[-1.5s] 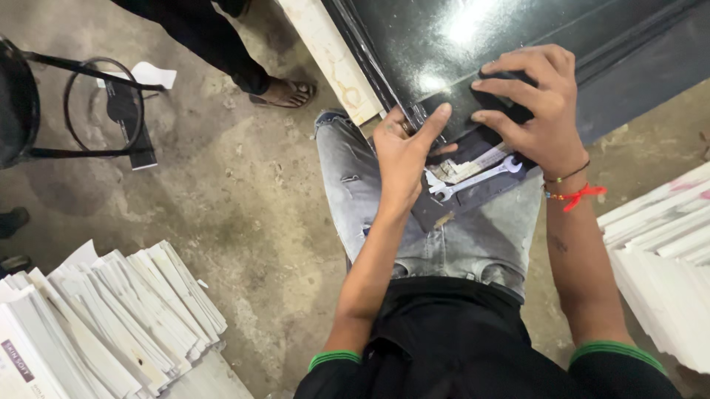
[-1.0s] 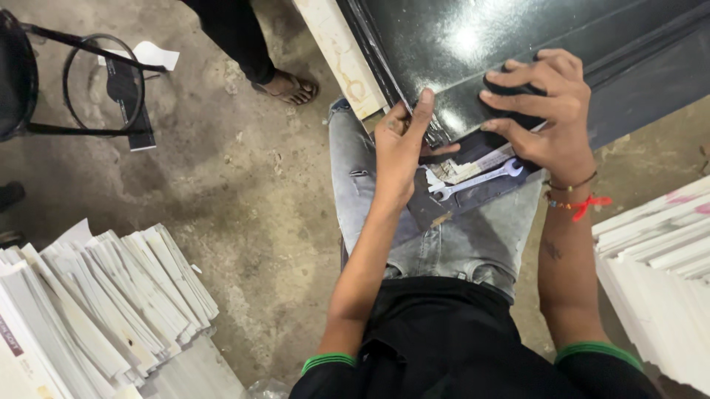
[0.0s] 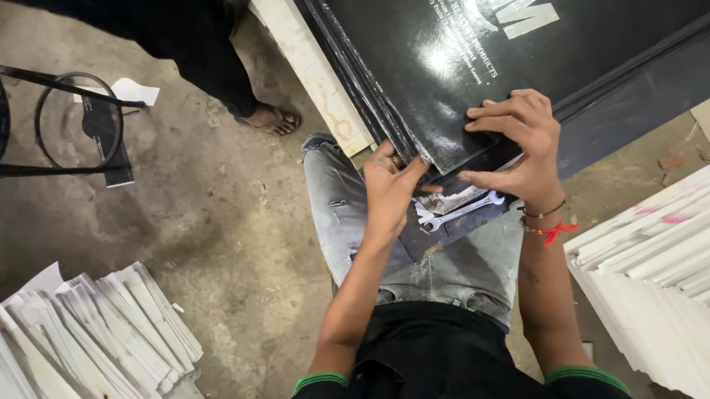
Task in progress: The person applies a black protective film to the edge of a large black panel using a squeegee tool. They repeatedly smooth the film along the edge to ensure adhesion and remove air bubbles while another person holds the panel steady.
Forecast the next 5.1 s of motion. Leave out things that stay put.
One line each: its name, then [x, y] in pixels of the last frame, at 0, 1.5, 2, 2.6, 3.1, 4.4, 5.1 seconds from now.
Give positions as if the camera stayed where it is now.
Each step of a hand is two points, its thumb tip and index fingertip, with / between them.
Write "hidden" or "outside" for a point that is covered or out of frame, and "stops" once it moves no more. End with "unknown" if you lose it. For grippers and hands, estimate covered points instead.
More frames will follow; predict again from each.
glossy black printed sheet: [499, 50] [492, 52] [446, 37] hidden hidden hidden hidden
glossy black printed sheet: hidden hidden [533, 72] [532, 46] [482, 73] hidden hidden
left hand: [427, 152]/[423, 139] [432, 154]/[424, 143] [427, 151]/[427, 146] [421, 156]/[420, 149] [413, 145]/[417, 136] [412, 149]/[416, 141] [422, 150]/[415, 144]
right hand: [458, 168]/[475, 127] [460, 144]/[460, 125] [463, 160]/[462, 133] [511, 105]/[503, 96] [432, 152]/[425, 130] outside [454, 167]/[452, 132]

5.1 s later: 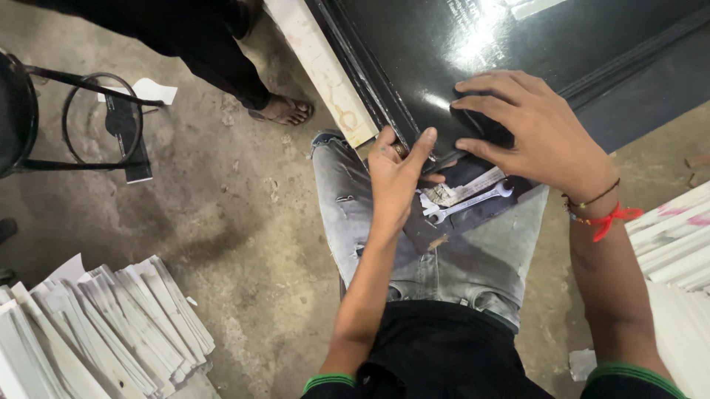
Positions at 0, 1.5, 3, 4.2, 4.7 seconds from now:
glossy black printed sheet: hidden hidden [492, 43] [487, 32] [448, 23]
left hand: [431, 132]/[425, 127] [436, 154]/[428, 124] [439, 139]/[428, 125] [434, 145]/[433, 127] [433, 139]/[425, 127]
right hand: [464, 147]/[462, 110] [475, 149]/[477, 141] [464, 162]/[454, 126] [424, 120]/[417, 109] [476, 159]/[462, 126]

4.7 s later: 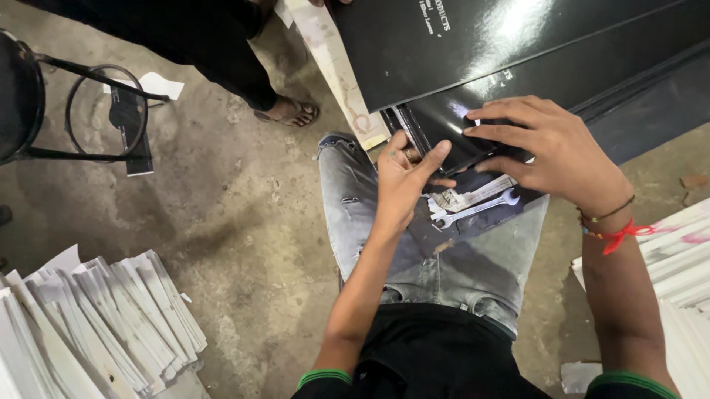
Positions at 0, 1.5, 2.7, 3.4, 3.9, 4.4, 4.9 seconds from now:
glossy black printed sheet: [532, 78] [508, 49] [480, 12] hidden hidden hidden hidden
glossy black printed sheet: hidden hidden [527, 62] [499, 43] [492, 47] stops
glossy black printed sheet: hidden hidden hidden hidden [546, 96] [547, 98] [538, 71]
right hand: [486, 166]/[474, 134] [444, 129]/[418, 111] [479, 137]/[458, 115] [428, 132]/[414, 109] [471, 158]/[468, 138] [484, 142]/[471, 123] [476, 141]/[468, 123]

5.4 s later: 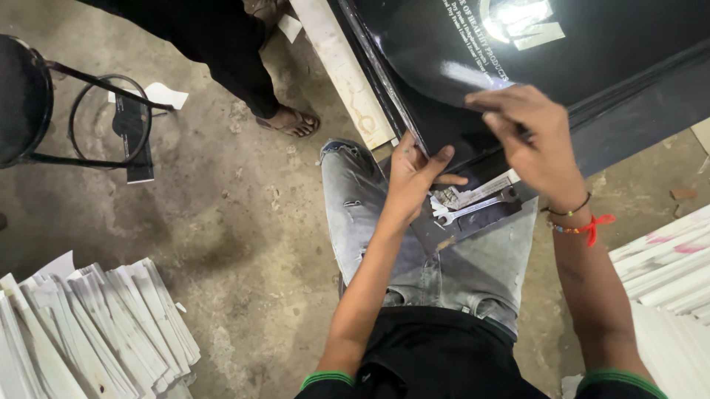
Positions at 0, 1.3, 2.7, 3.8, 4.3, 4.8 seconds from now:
glossy black printed sheet: hidden [564, 93] [535, 40] [499, 50] stops
glossy black printed sheet: hidden hidden hidden [545, 93] [551, 93] [538, 76]
left hand: [450, 148]/[443, 120] [453, 136]/[453, 131] [449, 148]/[448, 131] stops
right hand: [490, 114]/[477, 102] [497, 129]/[490, 115] [545, 79]/[536, 108] [485, 143]/[488, 116] [483, 136]/[488, 124] [480, 138]/[487, 127]

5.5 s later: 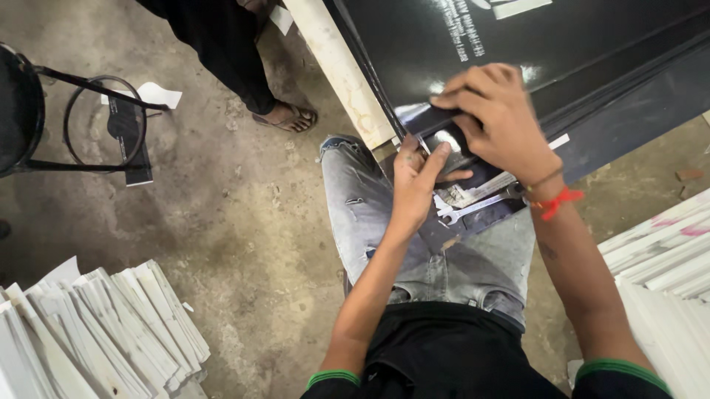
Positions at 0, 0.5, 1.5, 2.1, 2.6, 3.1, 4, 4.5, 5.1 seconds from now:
glossy black printed sheet: [510, 44] [494, 46] [496, 48] hidden hidden hidden hidden hidden hidden
glossy black printed sheet: hidden hidden [537, 91] [516, 54] [515, 39] [513, 34] [504, 46] [504, 46] hidden
glossy black printed sheet: hidden hidden hidden hidden hidden hidden [547, 70] [538, 49] [537, 34]
left hand: [444, 147]/[442, 129] [443, 148]/[437, 131] [438, 144]/[440, 136] [442, 141]/[439, 132] [444, 139]/[440, 137] stops
right hand: [458, 117]/[439, 104] [491, 126]/[475, 117] [486, 127]/[483, 124] [475, 140]/[483, 122] [483, 86]/[477, 91] [451, 88]/[429, 66] [474, 161]/[479, 129] [490, 119]/[492, 112] [493, 88]/[468, 76]

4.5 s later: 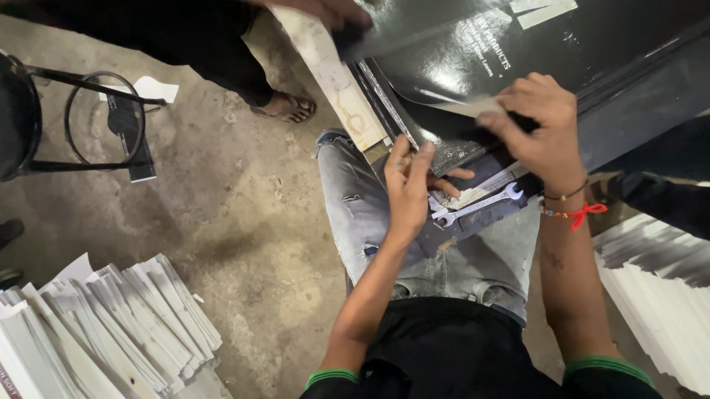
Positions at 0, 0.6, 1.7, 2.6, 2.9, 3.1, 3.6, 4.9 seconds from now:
glossy black printed sheet: [527, 50] [515, 48] outside outside hidden hidden hidden hidden
glossy black printed sheet: hidden hidden [552, 61] [529, 41] [511, 11] outside [499, 4] outside
right hand: [486, 116]/[487, 109] [484, 89]/[455, 78] [486, 99]/[492, 100] [474, 126]/[453, 103] [483, 114]/[462, 91] [518, 92]/[489, 52] [449, 115]/[401, 91] [479, 85]/[489, 86]

